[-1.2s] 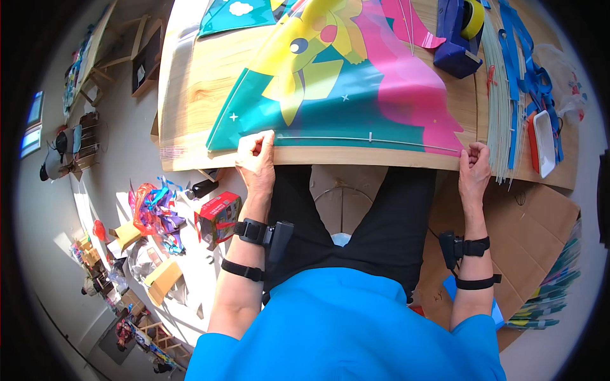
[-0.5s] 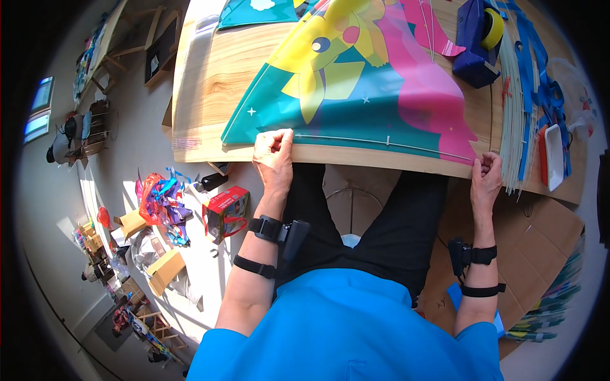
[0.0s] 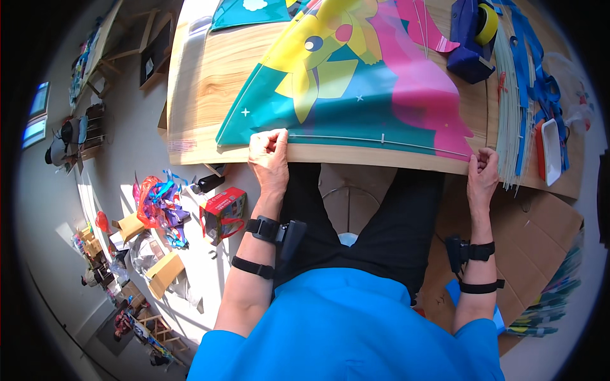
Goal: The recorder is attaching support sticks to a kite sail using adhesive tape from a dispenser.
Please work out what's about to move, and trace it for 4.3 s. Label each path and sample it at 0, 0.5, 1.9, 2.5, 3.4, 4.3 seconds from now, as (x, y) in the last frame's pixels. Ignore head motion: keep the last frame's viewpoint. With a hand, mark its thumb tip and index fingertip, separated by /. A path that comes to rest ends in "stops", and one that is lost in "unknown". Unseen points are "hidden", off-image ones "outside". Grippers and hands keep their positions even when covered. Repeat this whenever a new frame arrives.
left hand: (285, 132)/(283, 133) (285, 132)/(284, 133) (286, 134)/(282, 134) (282, 134)/(277, 133) (289, 134)/(282, 133) (276, 132)/(270, 124)

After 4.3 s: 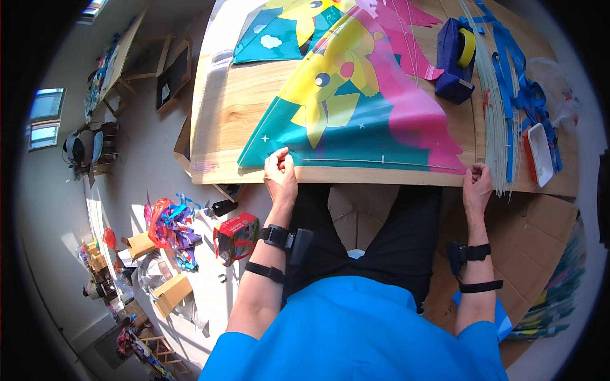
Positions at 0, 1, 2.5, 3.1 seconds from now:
left hand: (290, 157)/(285, 150) (333, 184)/(329, 150) (358, 199)/(359, 163) (306, 189)/(293, 159)
right hand: (469, 170)/(474, 166) (411, 185)/(435, 153) (364, 188)/(378, 151) (363, 185)/(377, 146)

